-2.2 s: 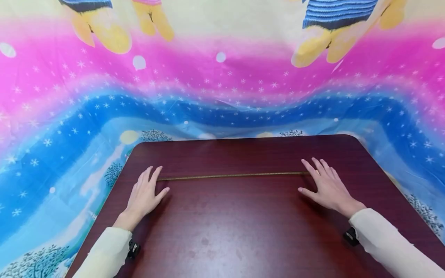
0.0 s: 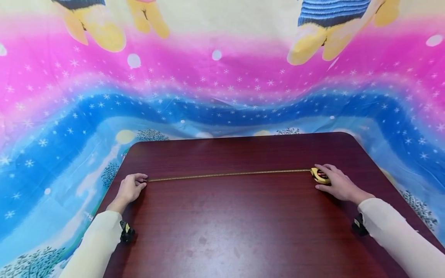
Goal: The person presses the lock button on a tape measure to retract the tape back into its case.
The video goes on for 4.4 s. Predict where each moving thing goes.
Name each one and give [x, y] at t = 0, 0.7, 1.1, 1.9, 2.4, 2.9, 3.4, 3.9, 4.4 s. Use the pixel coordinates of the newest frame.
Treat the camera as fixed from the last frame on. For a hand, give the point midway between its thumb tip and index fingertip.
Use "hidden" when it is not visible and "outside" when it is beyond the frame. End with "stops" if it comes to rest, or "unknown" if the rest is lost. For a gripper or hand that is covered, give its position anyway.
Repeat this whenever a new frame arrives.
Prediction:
yellow and black tape measure: [320, 175] [321, 175] [323, 176] [327, 179] [330, 179] [327, 179] [325, 179] [327, 175] [329, 174]
left hand: [147, 181] [147, 181] [146, 177] [142, 170] [139, 169] [138, 169] stops

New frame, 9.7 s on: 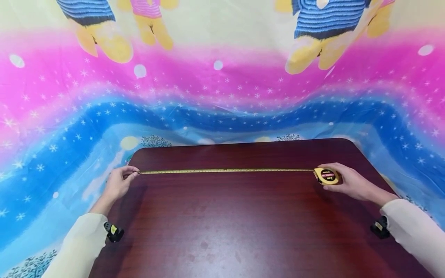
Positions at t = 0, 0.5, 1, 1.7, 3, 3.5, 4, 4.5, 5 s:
yellow and black tape measure: [327, 176] [326, 176] [325, 177] [320, 176] [314, 176] [311, 176] stops
left hand: [139, 172] [139, 172] [142, 174] [145, 173] [148, 174] [150, 175] stops
right hand: [324, 178] [324, 178] [323, 179] [319, 178] [312, 178] [310, 178] stops

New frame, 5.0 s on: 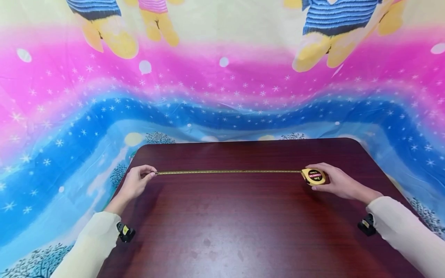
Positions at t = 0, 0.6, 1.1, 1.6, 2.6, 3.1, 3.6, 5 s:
yellow and black tape measure: [314, 177] [311, 176] [310, 177] [309, 177] [306, 177] [305, 177] [304, 176] [297, 177]
right hand: [312, 178] [309, 177] [309, 178] [306, 178] [305, 178] [303, 178] [302, 177] [296, 178]

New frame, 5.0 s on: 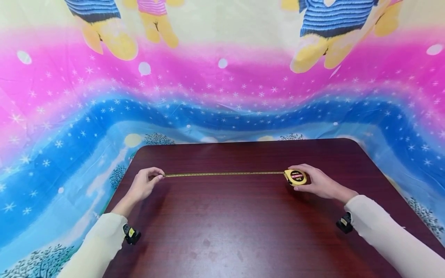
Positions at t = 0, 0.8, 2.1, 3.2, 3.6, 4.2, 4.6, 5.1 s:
yellow and black tape measure: [296, 177] [293, 176] [289, 177] [285, 176] [283, 176] [281, 178] stops
left hand: [164, 176] [166, 175] [170, 177] [173, 176] [175, 176] stops
right hand: [294, 178] [291, 177] [287, 177] [284, 177] [283, 177] [280, 178] stops

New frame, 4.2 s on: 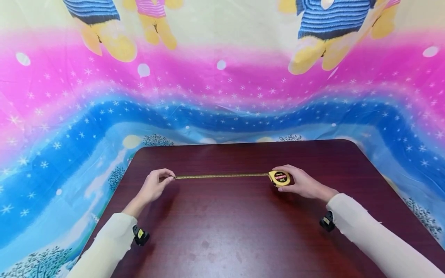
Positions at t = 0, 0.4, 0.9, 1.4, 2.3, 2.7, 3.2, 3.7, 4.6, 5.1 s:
yellow and black tape measure: [280, 178] [279, 179] [278, 178] [278, 179] [276, 178] [275, 179] [274, 179] [273, 180] stops
left hand: [175, 178] [176, 178] [177, 178] [179, 179] [182, 179] [183, 179] [184, 179] [185, 179] [189, 179] [190, 180]
right hand: [278, 179] [278, 180] [277, 180] [277, 180] [275, 180] [274, 180] [273, 180] [272, 181] [270, 180] [269, 181]

